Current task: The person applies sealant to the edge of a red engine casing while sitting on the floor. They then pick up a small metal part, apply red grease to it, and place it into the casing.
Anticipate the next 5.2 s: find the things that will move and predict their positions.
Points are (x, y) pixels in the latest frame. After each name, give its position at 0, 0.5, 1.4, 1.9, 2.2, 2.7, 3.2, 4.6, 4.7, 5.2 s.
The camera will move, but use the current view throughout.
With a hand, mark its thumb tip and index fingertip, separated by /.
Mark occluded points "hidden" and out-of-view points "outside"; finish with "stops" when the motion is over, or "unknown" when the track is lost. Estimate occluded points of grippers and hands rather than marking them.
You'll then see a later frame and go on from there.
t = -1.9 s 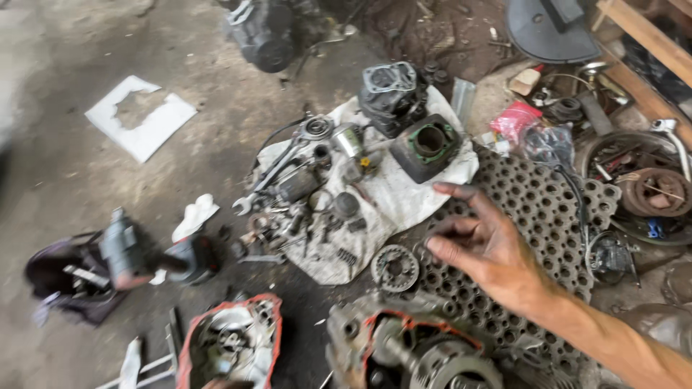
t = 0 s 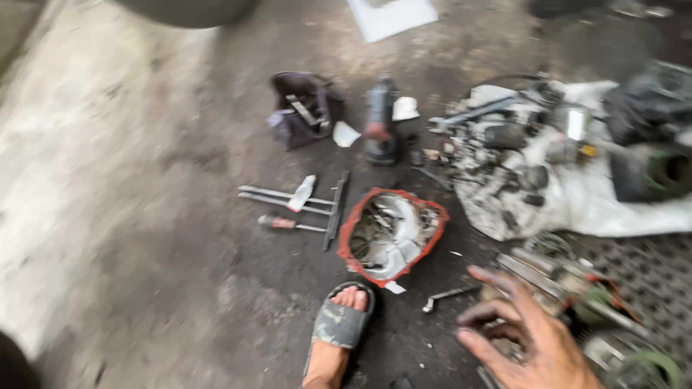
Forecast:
small round metal part: hidden hidden outside (138, 292) (206, 286) (283, 278) (274, 275) (289, 271) stops
right hand: (465, 336)/(473, 270) (415, 293)/(412, 245) (280, 321)/(283, 327) outside (189, 288)/(201, 308) (285, 274)/(287, 278) (282, 266)/(279, 272) (292, 262)/(296, 255) stops

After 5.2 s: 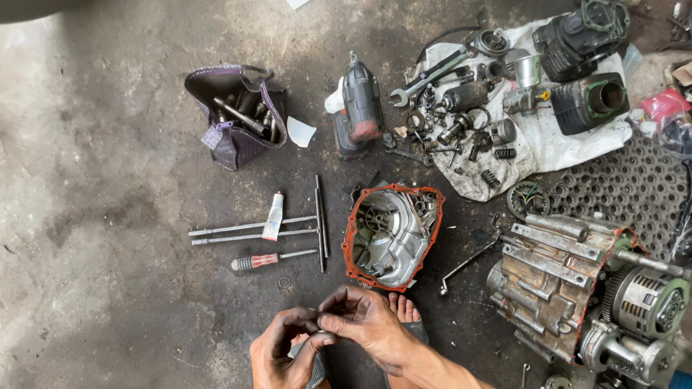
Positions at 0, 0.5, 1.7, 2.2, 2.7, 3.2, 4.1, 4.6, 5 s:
red and white sealant tube: (275, 216) (275, 216) (260, 280) (282, 293) (292, 300) (310, 293) (292, 303) stops
small round metal part: (322, 330) (324, 330) (255, 325) (274, 322) (278, 320) (287, 321) (315, 330) (317, 325) (324, 324)
left hand: (333, 334)/(316, 321) (333, 337)/(319, 337) (257, 324)/(252, 332) (276, 323)/(270, 331) (281, 318)/(273, 327) (282, 321)/(283, 327) (304, 331)/(312, 334) (304, 332)/(314, 332) (308, 334)/(320, 330)
right hand: (321, 321)/(322, 310) (321, 319)/(321, 311) (266, 282)/(268, 244) (287, 298)/(281, 263) (299, 303)/(289, 261) (316, 302)/(309, 255) (356, 341)/(313, 305) (362, 326)/(324, 307) (372, 322)/(333, 310)

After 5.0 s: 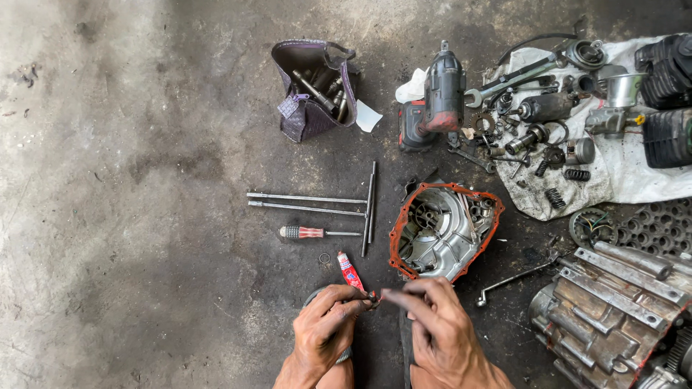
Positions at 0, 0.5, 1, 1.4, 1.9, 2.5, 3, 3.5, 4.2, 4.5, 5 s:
small round metal part: (373, 299) (376, 300) (378, 297) (382, 301) (379, 300) (367, 307) (372, 300) (377, 295) (387, 317) (388, 322) (394, 321)
left hand: (357, 305)/(368, 304) (360, 303)/(370, 309) (360, 318)/(375, 305) (362, 320)/(378, 308) (360, 322)/(376, 307) (364, 307)/(361, 302) (368, 304)/(364, 302) (362, 295)/(372, 300) (385, 319)/(380, 317) (387, 324)/(378, 323) (384, 322)/(383, 324)
right hand: (419, 309)/(384, 289) (418, 316)/(377, 292) (420, 306)/(379, 284) (420, 302)/(375, 281) (418, 295)/(379, 280) (414, 307)/(368, 293) (412, 326)/(384, 273) (414, 348)/(383, 289) (422, 312)/(391, 290) (417, 305)/(381, 314) (436, 309)/(388, 286)

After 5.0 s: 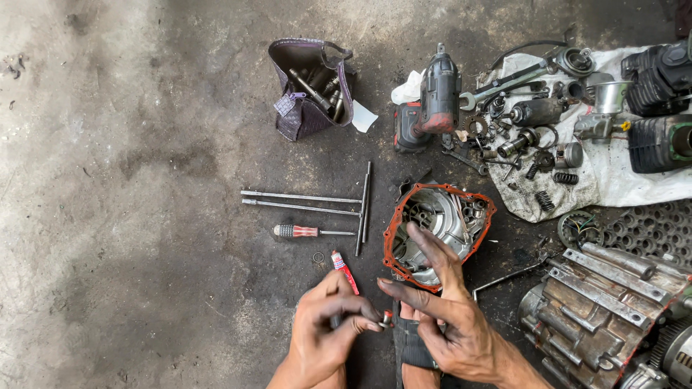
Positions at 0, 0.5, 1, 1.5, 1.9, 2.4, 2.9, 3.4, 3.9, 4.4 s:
small round metal part: (387, 319) (390, 317) (398, 337) (398, 328) (394, 328) (394, 308) (416, 301) (440, 220) hidden hidden
engine casing cover with red rim: (438, 233) (438, 233) (438, 233) (438, 233) (438, 233) (438, 233) (438, 233) (438, 233) (442, 234) (453, 233)
left hand: (377, 319)/(376, 321) (364, 321)/(385, 320) (383, 330)/(390, 335) (385, 326)/(388, 327) (385, 324)/(387, 330) (375, 316)/(391, 314) (396, 325)/(397, 318) (369, 303)/(366, 292) (366, 211)/(369, 216) (445, 189)/(418, 191)
right hand: (428, 307)/(382, 284) (389, 279)/(396, 241) (446, 364)/(387, 298) (393, 304)/(412, 229) (445, 353)/(388, 311) (410, 328)/(413, 278) (418, 317)/(445, 281) (438, 229)/(444, 209) (444, 221)/(446, 207) (445, 225)/(452, 212)

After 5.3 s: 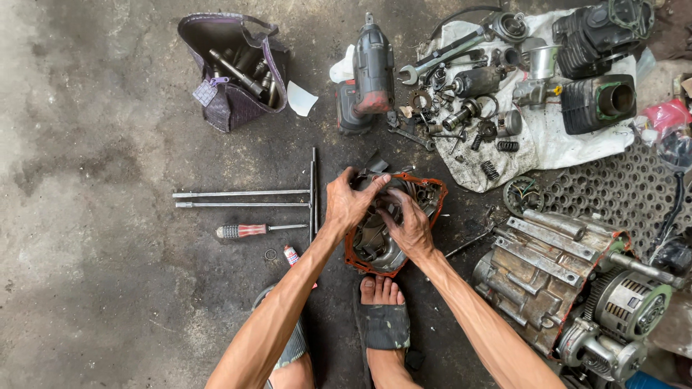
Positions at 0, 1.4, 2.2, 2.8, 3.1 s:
right hand: (378, 209)/(388, 189) (382, 202)/(388, 187) (375, 212)/(377, 198) stops

